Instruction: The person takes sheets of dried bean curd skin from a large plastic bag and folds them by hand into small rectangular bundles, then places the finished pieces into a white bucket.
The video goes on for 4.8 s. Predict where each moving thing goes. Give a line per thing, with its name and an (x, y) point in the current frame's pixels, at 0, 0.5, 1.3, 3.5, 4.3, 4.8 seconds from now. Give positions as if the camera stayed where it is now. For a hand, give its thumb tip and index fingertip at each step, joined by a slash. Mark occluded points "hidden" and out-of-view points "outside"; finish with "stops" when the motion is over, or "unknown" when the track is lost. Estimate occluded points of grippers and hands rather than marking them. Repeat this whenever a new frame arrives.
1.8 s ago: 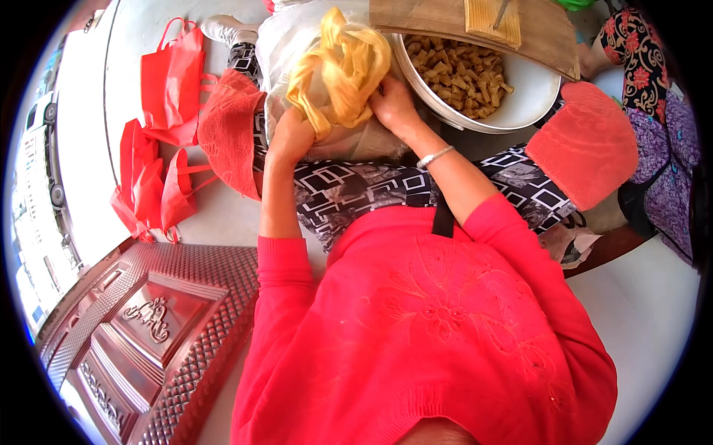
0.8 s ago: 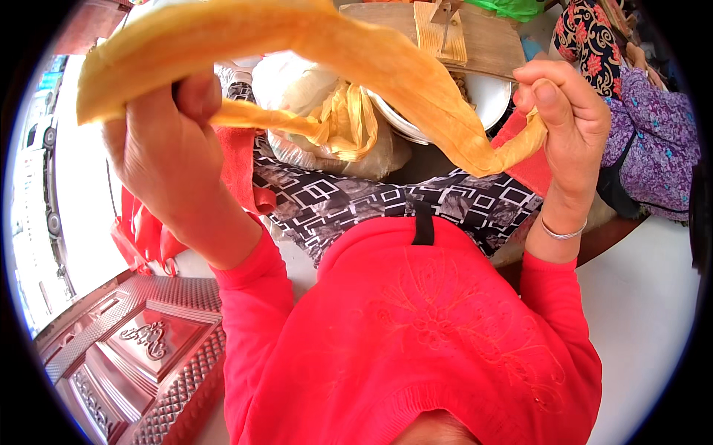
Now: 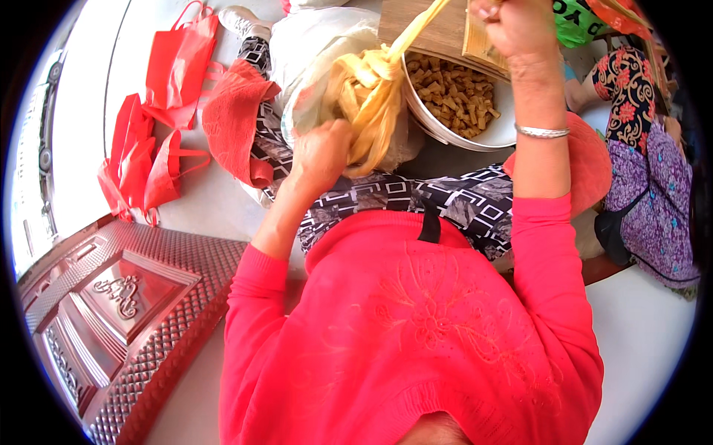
bunch of yellow bean curd skin strips: (370, 98) (369, 79) (360, 73) (372, 101) (362, 112) (360, 107)
long yellow bean curd skin strip: (429, 16) outside (479, 6) (616, 104) (469, 149) (460, 156)
large translucent plastic bag: (325, 78) (325, 78) (325, 78) (325, 78) (325, 78) (316, 64)
left hand: (346, 139)/(342, 141) (355, 108)/(348, 102) (330, 41)/(327, 45) (393, 121)/(398, 101) (349, 84)/(345, 73) (301, 76)/(293, 70)
right hand: outside outside (473, 4)/outside unknown

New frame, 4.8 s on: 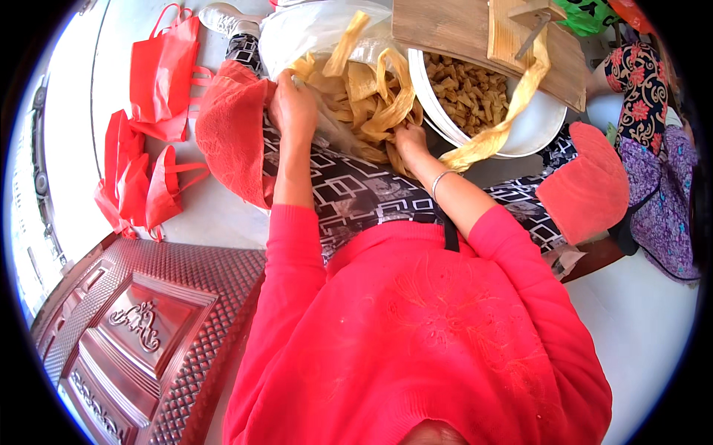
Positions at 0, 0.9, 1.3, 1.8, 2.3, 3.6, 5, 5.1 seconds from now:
bunch of yellow bean curd skin strips: (368, 106) (390, 82) hidden hidden hidden hidden hidden hidden
long yellow bean curd skin strip: (474, 150) (450, 122) (458, 144) (574, 119) (537, 123) (500, 120) (563, 105) (561, 111)
large translucent plastic bag: (317, 67) (347, 48) (356, 44) (391, 35) stops
left hand: (300, 80)/(290, 73) (355, 103)/(365, 91) (374, 79)/(380, 61) (558, 185)/(550, 132) (533, 119)/(522, 118) (464, 19)/(456, 17) (550, 137)/(550, 118) (541, 136)/(546, 127)
right hand: (395, 122)/(392, 125) (374, 129)/(371, 131) (425, 170)/(432, 174) (563, 143)/(566, 138) (548, 123)/(532, 109) (539, 66)/(536, 64) (574, 89)/(567, 73) (571, 97)/(564, 80)

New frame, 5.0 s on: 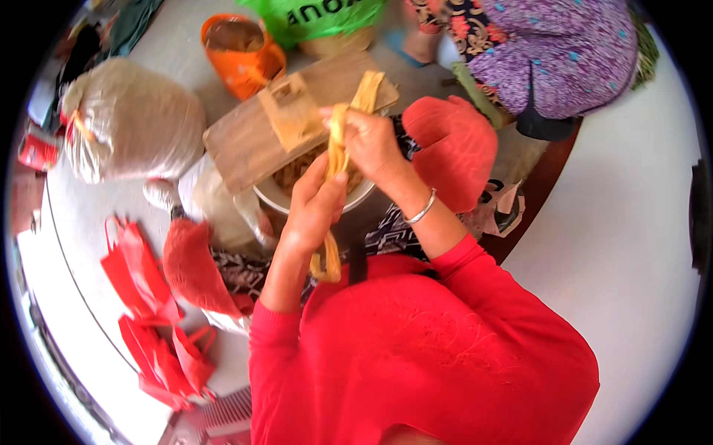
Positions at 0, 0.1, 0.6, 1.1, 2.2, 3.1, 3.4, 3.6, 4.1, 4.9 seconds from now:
long yellow bean curd skin strip: (338, 139) (342, 143) (331, 156) (343, 170) (336, 175) (334, 172) (333, 162) (336, 158) (337, 173) (337, 179)
left hand: (342, 174)/(344, 153) (341, 177)/(347, 162) (340, 174)/(345, 165) (331, 190)/(328, 174) (327, 198)/(325, 196) (325, 173)/(325, 174) (296, 150)/(304, 153) (295, 141)/(305, 143) (285, 125)/(285, 129) (319, 199)/(327, 193)
right hand: (333, 120)/(324, 113) (339, 125)/(327, 119) (334, 147)/(317, 134) (336, 172)/(333, 187) (344, 142)/(335, 139) (338, 158)/(336, 161) (318, 116)/(311, 116) (316, 115)/(312, 116) (315, 115)/(314, 115) (330, 150)/(347, 152)

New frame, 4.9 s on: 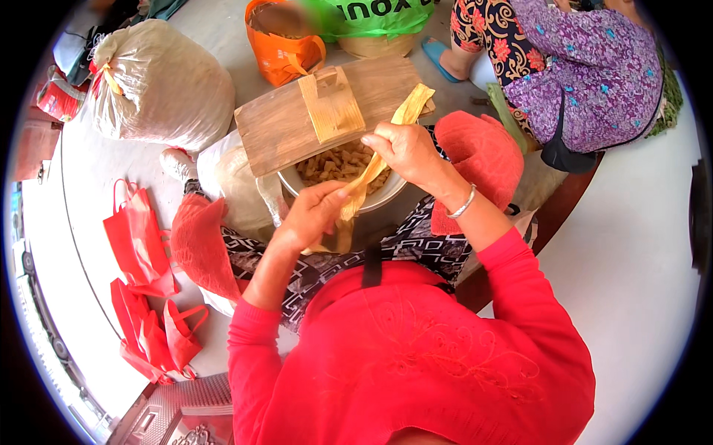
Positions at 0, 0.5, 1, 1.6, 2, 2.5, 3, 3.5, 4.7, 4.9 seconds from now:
long yellow bean curd skin strip: (368, 176) (360, 139) (357, 150) (368, 176) (356, 163) (353, 173) (358, 178) (363, 172) (363, 179) (360, 183)
left hand: (346, 192)/(354, 188) (365, 160)/(368, 141) (364, 170)/(366, 170) (354, 197)/(357, 170) (348, 161)/(349, 169) (343, 195)/(343, 193) (329, 185)/(329, 186) (358, 170)/(357, 173) (322, 123)/(314, 128) (313, 128)/(310, 127)
right hand: (366, 146)/(382, 151) (351, 140)/(340, 126) (351, 150)/(341, 134) (362, 184)/(350, 186) (359, 169)/(353, 163) (367, 145)/(355, 139) (379, 184)/(393, 178) (371, 155)/(368, 158) (356, 118)/(357, 117) (355, 131)/(352, 125)

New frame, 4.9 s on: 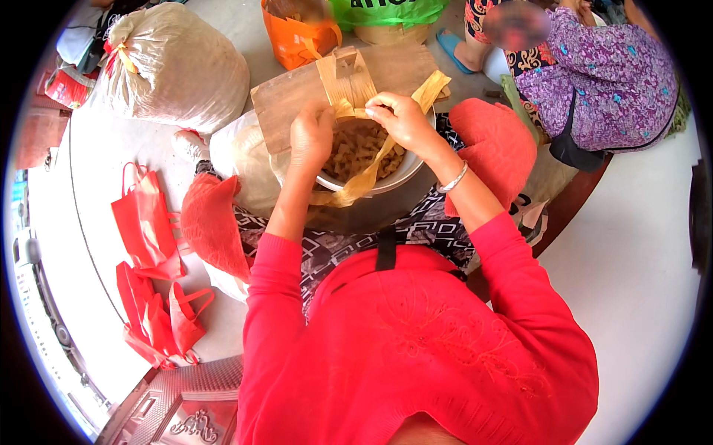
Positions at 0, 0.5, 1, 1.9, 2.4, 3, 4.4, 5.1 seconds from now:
long yellow bean curd skin strip: (374, 165) (382, 150) (405, 127) (407, 127) (397, 173) (385, 148) (378, 153) (376, 165)
left hand: (330, 110)/(326, 109) (352, 154)/(354, 162) (370, 173)/(367, 161) (369, 202)/(365, 215) (368, 143)/(388, 159) (393, 165)/(393, 165) (369, 165)/(377, 155) (365, 177)/(361, 177)
right hand: (371, 114)/(369, 108) (392, 151)/(400, 149) (369, 178)/(380, 175) (349, 186)/(367, 181) (384, 183)/(359, 182) (386, 139)/(380, 129) (379, 133)/(372, 132) (392, 165)/(390, 162)

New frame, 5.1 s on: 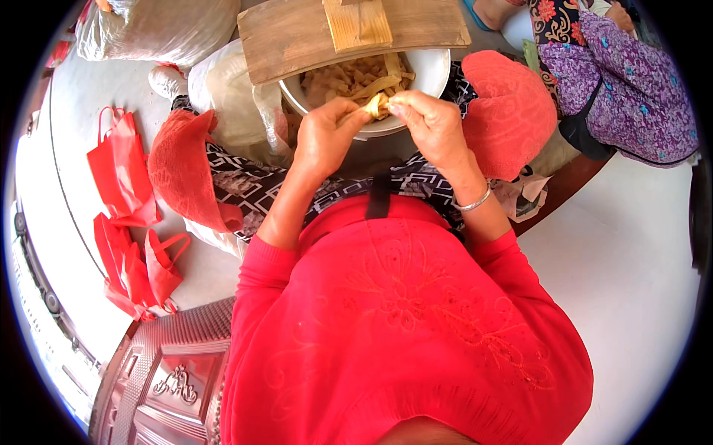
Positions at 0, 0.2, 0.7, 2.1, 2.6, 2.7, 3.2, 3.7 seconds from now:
long yellow bean curd skin strip: (378, 105) (386, 107) (382, 96) (365, 78) (451, 177) (431, 186) (369, 99) (366, 110)
left hand: (363, 117)/(357, 117) (353, 121)/(354, 110) (363, 108)/(365, 114) (368, 62)/(371, 64) outside outside (349, 92)/(368, 91) (384, 133)/(371, 81)
right hand: (397, 107)/(395, 103) (417, 93)/(406, 76) (399, 87)/(395, 92) (386, 90)/(378, 73) (402, 117)/(394, 95) (395, 117)/(387, 101) (415, 85)/(404, 78) (389, 104)/(374, 105)

